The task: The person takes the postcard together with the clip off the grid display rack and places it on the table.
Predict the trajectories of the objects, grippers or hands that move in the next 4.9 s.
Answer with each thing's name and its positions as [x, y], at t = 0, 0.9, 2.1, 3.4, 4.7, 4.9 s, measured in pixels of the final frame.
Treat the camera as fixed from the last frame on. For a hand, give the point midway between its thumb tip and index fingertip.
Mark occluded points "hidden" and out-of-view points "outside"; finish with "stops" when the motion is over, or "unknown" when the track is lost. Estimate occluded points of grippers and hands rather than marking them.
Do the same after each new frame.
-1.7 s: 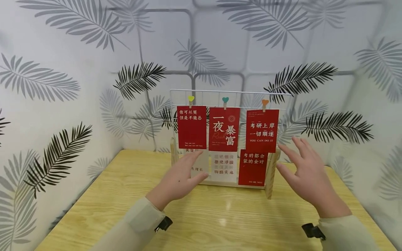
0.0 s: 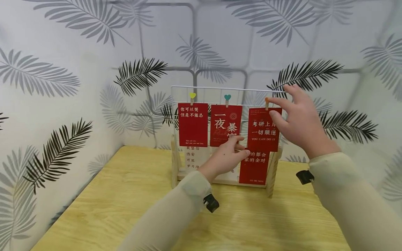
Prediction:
red postcard reading 考研上岸 / YOU CAN DO IT: [264, 130] [265, 131] [261, 131] [262, 131] [257, 138] [256, 139]
wooden clip with orange heart: [267, 103] [267, 102] [267, 105] [268, 106] [277, 110] [279, 112]
right hand: [266, 107] [263, 102] [264, 101] [265, 104] [276, 107] [278, 109]

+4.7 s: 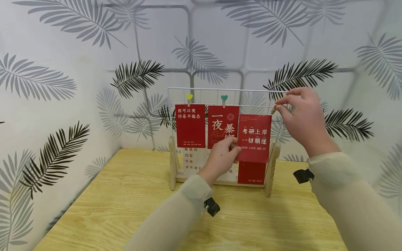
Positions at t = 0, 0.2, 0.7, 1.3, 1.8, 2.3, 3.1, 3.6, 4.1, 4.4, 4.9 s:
red postcard reading 考研上岸 / YOU CAN DO IT: [254, 138] [253, 139] [252, 143] [254, 148] [253, 156] [248, 167] [247, 193] [244, 198] [246, 204] [244, 206] [248, 209]
wooden clip with orange heart: [274, 109] [276, 112] [278, 119] [282, 128] [285, 136] [290, 151] [292, 166] [291, 168] [291, 171] [289, 174] [287, 182]
left hand: [239, 143] [239, 144] [237, 147] [239, 152] [239, 160] [235, 170] [234, 188] [232, 194] [233, 200] stops
right hand: [273, 106] [274, 109] [277, 118] [281, 125] [284, 133] [289, 147] [289, 160] [288, 162] [288, 164] [285, 167] [282, 176]

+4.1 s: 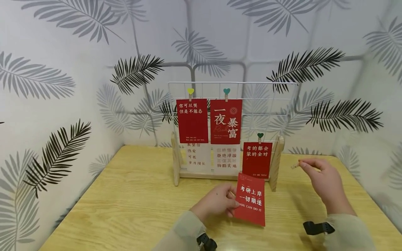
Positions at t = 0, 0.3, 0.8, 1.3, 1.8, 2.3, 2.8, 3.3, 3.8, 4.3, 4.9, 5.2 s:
red postcard reading 考研上岸 / YOU CAN DO IT: [251, 199] [249, 201] [252, 204] [257, 205] stops
wooden clip with orange heart: [296, 165] [294, 169] [292, 176] [289, 184] [287, 187] [287, 189] [288, 190] [290, 191] stops
left hand: [237, 195] [236, 195] [239, 196] [243, 197] [245, 195] [245, 194] [244, 195] [243, 195] [241, 186] [236, 176] [229, 161] [222, 155]
right hand: [293, 158] [290, 161] [287, 170] [284, 175] [283, 177] [283, 180] [285, 182] [286, 181] [287, 171] [284, 163] [275, 156] [269, 151]

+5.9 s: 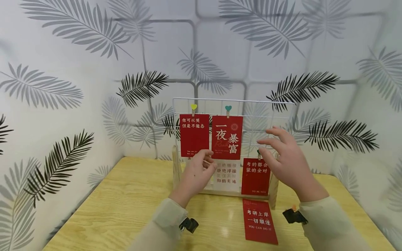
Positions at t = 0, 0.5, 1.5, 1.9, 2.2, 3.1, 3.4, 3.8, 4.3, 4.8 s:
left hand: [216, 156] [213, 151] [214, 143] [214, 140] [214, 138] stops
right hand: [256, 145] [241, 127] [229, 110] [227, 110] [227, 109] [227, 108] [226, 108] [226, 109] stops

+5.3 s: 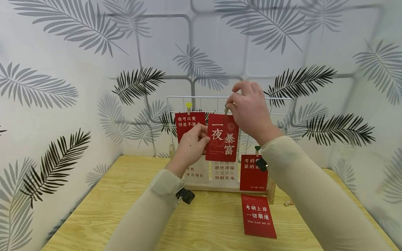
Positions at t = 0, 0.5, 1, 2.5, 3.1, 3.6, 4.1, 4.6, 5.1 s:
red postcard reading 一夜暴富: [222, 137] [222, 139] [219, 146] [219, 171] [222, 183] [222, 190] [223, 195] [224, 200] [225, 203]
wooden clip with teal heart: [227, 110] [230, 112] [239, 123] [260, 153] [268, 163] [273, 170] [283, 178] [287, 185] [293, 193]
left hand: [210, 134] [210, 136] [206, 143] [208, 165] [210, 175] [212, 182] [213, 186] [214, 189] [215, 192]
right hand: [227, 105] [230, 108] [238, 119] [260, 149] [267, 158] [272, 164] [280, 171] [281, 178] [287, 185]

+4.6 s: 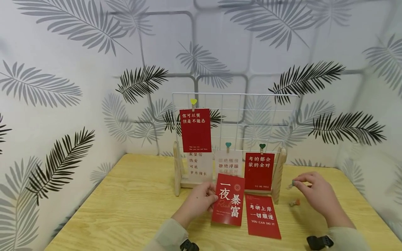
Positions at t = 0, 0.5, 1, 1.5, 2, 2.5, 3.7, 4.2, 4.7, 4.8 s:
red postcard reading 一夜暴富: [228, 199] [229, 202] [229, 205] [229, 207] [228, 211] [229, 213] [231, 216] stops
wooden clip with teal heart: [292, 185] [298, 193] [302, 198] [301, 201] [301, 204] stops
left hand: [218, 189] [219, 191] [219, 195] [217, 198] [218, 201] [219, 200] [218, 200] [217, 192] [216, 189] [216, 188]
right hand: [286, 177] [292, 185] [296, 188] [295, 192] [296, 193] [295, 194] [294, 193] [294, 185] [292, 179] [291, 178]

